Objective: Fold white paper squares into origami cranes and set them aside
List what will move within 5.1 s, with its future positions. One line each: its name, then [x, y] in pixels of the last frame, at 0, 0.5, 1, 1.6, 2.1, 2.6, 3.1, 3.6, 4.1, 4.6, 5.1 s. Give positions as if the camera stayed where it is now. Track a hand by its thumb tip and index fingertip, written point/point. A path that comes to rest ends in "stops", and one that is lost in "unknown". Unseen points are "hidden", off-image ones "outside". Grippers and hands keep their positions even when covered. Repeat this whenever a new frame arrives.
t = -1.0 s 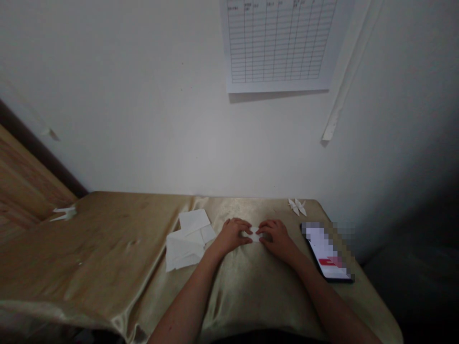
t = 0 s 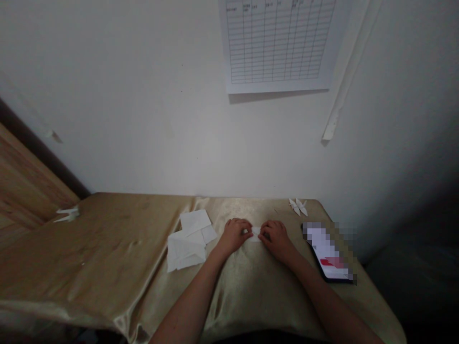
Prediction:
left hand: [252, 235]/[252, 236] [252, 235]/[253, 231] [252, 233]/[254, 231] [253, 235]/[254, 231] [253, 235]/[254, 230] [250, 235]/[254, 230] [249, 234]/[253, 230] [251, 236]/[255, 234] [249, 233]/[253, 233] [251, 238]/[252, 240] [256, 248]/[252, 238]
right hand: [260, 235]/[260, 237] [260, 234]/[261, 234] [260, 234]/[261, 234] [260, 234]/[261, 235] [259, 235]/[260, 234] [265, 238]/[260, 235] [268, 240]/[261, 235] [264, 233]/[256, 229] [263, 236]/[260, 233] stops

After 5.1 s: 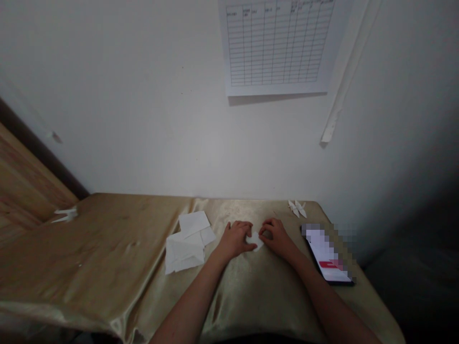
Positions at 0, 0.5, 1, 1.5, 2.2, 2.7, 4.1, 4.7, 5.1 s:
left hand: [255, 250]/[251, 240] [251, 240]/[251, 239] [249, 239]/[253, 236] [253, 253]/[253, 237] [248, 238]/[252, 237] [253, 241]/[258, 231] [245, 238]/[253, 227] [256, 247]/[256, 232] [258, 254]/[258, 230]

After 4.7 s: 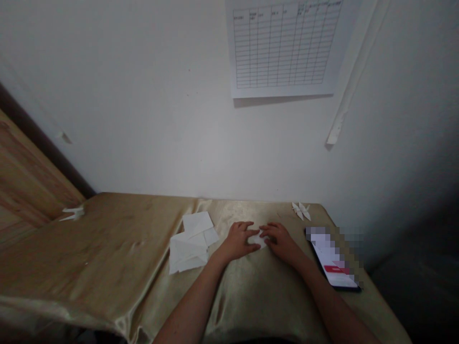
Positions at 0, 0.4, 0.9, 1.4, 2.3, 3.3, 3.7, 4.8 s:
left hand: [259, 248]/[259, 234] [262, 256]/[261, 231] [249, 240]/[256, 232] [254, 243]/[258, 232] [254, 244]/[257, 232] stops
right hand: [269, 241]/[259, 238] [272, 238]/[260, 238] [271, 238]/[261, 236] [270, 241]/[260, 235] [265, 234]/[263, 234] stops

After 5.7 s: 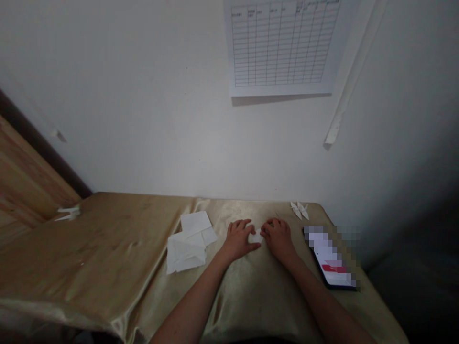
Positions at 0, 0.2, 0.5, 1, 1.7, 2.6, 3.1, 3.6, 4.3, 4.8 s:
right hand: [264, 233]/[262, 231] [263, 233]/[262, 232] [264, 232]/[263, 231] [263, 232]/[263, 231] [265, 231]/[265, 231] [267, 234]/[264, 232] [266, 232]/[264, 232] [265, 237]/[264, 232] [261, 246]/[263, 231] [262, 244]/[263, 231]

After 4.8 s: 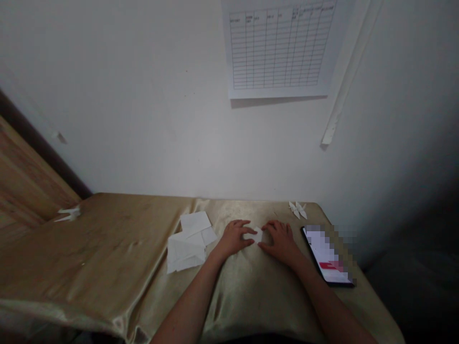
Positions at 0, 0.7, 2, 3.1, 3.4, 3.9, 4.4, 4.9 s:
left hand: [253, 243]/[256, 234] [253, 236]/[253, 235] [254, 233]/[254, 233] [252, 235]/[252, 236] stops
right hand: [261, 244]/[262, 230] [262, 239]/[260, 235] [266, 232]/[265, 231] [262, 235]/[261, 234] [261, 235]/[262, 236] stops

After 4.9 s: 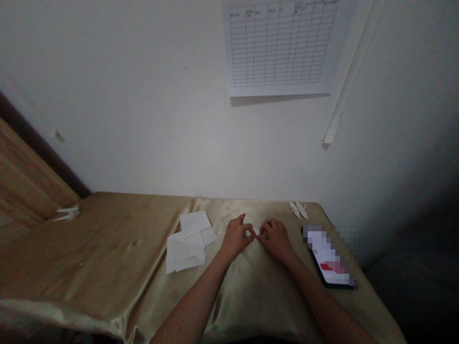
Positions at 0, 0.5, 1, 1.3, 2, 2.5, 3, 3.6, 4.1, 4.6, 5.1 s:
right hand: [258, 236]/[261, 234] [262, 237]/[257, 231] [267, 239]/[257, 229] [269, 240]/[257, 231] [263, 235]/[259, 233] [262, 234]/[258, 231] [262, 232]/[260, 230] [260, 239]/[260, 231] [259, 242]/[261, 232] [261, 233]/[258, 231] [261, 231]/[259, 231]

